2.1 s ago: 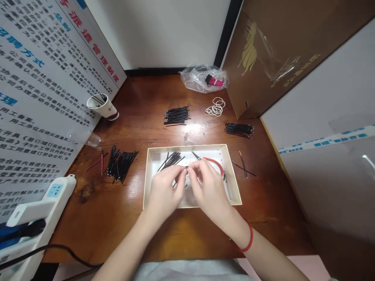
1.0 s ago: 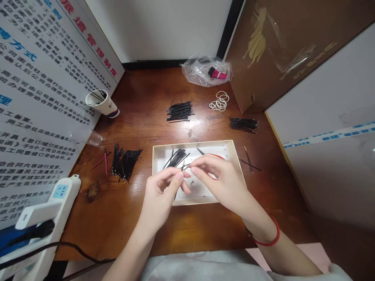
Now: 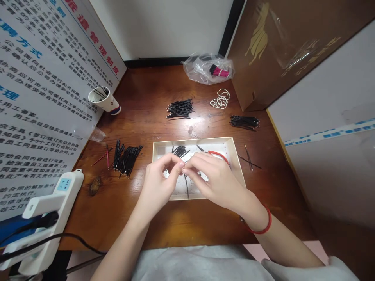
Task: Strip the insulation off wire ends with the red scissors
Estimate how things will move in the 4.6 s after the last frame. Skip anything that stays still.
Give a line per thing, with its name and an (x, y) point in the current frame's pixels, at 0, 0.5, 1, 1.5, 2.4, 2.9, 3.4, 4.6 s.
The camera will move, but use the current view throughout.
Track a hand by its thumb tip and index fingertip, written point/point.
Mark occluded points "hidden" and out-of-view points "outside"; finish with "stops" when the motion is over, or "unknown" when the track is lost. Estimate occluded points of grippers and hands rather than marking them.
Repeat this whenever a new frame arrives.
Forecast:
short black wire: (186, 181) (190, 184) (180, 163) (182, 163) (189, 157) (191, 168) (176, 157) (196, 162)
left hand: (184, 161)/(183, 171) (179, 151)/(177, 165) (173, 156)/(175, 163) (178, 165)/(183, 169) (186, 169)/(180, 186) (187, 178)/(180, 198) (179, 172)/(181, 189) (186, 179)/(183, 193)
right hand: (185, 168)/(190, 178) (189, 172)/(178, 178) (183, 160)/(190, 178) (186, 165)/(191, 180) (190, 169)/(194, 184) (209, 153)/(212, 169) (199, 161)/(195, 171) (184, 172)/(189, 169)

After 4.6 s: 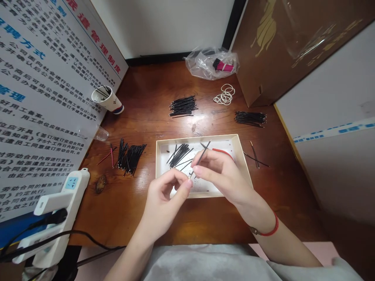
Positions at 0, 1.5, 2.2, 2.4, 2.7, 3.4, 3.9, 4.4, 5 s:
red-handled scissors: (218, 154) (218, 154) (218, 154) (218, 154) (218, 154) (218, 154) (218, 154) (215, 157) (205, 144)
short black wire: (200, 160) (196, 175) (197, 179) (250, 170) (261, 158) stops
short black wire: hidden hidden hidden hidden hidden hidden (190, 163) (193, 158) (185, 150)
left hand: (190, 178)/(187, 192) (186, 176)/(186, 176) (188, 177)/(189, 181) (196, 171)/(196, 171) (195, 169)/(195, 169) (165, 151)/(173, 158) (182, 167)/(185, 169) (188, 162)/(191, 163) (177, 151)/(184, 153)
right hand: (188, 171)/(193, 168) (204, 175)/(208, 179) (207, 182)/(205, 186) (254, 170)/(251, 174) (272, 159)/(267, 161) (264, 160)/(263, 163) (249, 161)/(243, 159) (215, 162)/(220, 165) (210, 144)/(202, 143)

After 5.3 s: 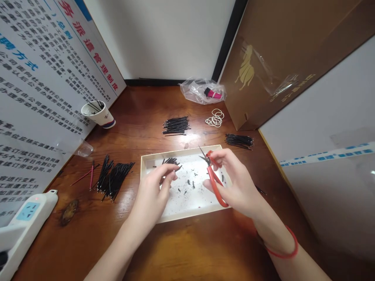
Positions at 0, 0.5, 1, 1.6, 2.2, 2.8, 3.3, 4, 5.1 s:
red-handled scissors: (214, 176) (212, 197) (207, 196) (206, 196) (206, 196) (207, 197) (210, 201) (211, 201) (202, 205)
short black wire: (177, 169) (177, 179) stops
left hand: (172, 172)/(178, 171) (174, 180)/(178, 181) (173, 178)/(178, 178) (173, 178)/(179, 179) (173, 178)/(178, 179) (171, 178)/(179, 180) (171, 178)/(179, 182) (174, 180)/(178, 180) (171, 182)/(178, 186)
right hand: (202, 175)/(208, 163) (205, 194)/(204, 190) (204, 192)/(204, 192) (203, 192)/(204, 192) (204, 192)/(204, 193) (203, 194)/(202, 193) (204, 196)/(205, 198) (203, 198)/(208, 203) (200, 200)/(206, 206)

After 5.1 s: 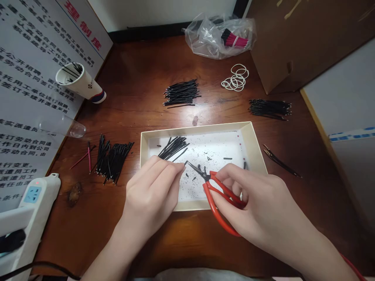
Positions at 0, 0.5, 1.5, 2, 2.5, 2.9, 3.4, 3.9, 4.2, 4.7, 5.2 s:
red-handled scissors: (218, 194) (225, 186) (216, 184) (213, 184) (213, 184) (213, 184) (211, 184) stops
left hand: (177, 166)/(186, 172) (180, 167)/(188, 171) (176, 173)/(182, 177) (175, 172)/(181, 178) stops
right hand: (215, 188)/(225, 196) (223, 181)/(230, 189) (212, 182)/(216, 185) (209, 183)/(213, 188) unknown

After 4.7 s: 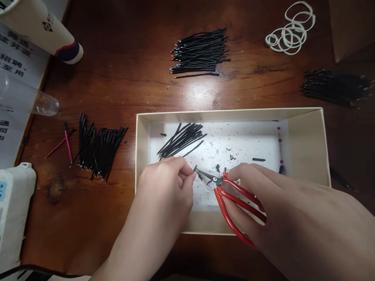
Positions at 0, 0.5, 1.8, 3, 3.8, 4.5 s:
red-handled scissors: (234, 200) (234, 200) (234, 201) (232, 202) (243, 197) (237, 203)
right hand: (252, 199)/(259, 213) (245, 196)/(254, 212) (247, 197)/(251, 209) (249, 206)/(240, 215) (267, 213)/(262, 217) (261, 208)/(253, 217)

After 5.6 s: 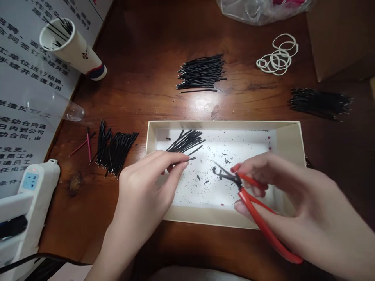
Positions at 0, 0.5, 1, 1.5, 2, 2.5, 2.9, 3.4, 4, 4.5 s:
red-handled scissors: (253, 199) (259, 193) (270, 211) (248, 245) (246, 241) (248, 243) (245, 242) (244, 240) (239, 234) (243, 237)
short black wire: (187, 160) (211, 187) (193, 174) (163, 154) (161, 155) (165, 156) (154, 153) (154, 155) (152, 155) (149, 159)
left hand: (179, 162)/(185, 163) (190, 177)/(207, 188) (217, 187)/(212, 190) (184, 158)/(179, 155) (184, 160)/(180, 157) (184, 162)/(179, 159) (178, 159)/(172, 157) (179, 162)/(175, 162) (176, 164)/(174, 165) (177, 166)/(175, 169)
right hand: (232, 193)/(242, 185) (213, 196)/(232, 185) (217, 198)/(246, 201) (209, 245)/(238, 241) (202, 247)/(237, 235) (202, 254)/(234, 237) (199, 253)/(231, 233) (201, 252)/(232, 233) (194, 238)/(229, 231) (198, 242)/(229, 230)

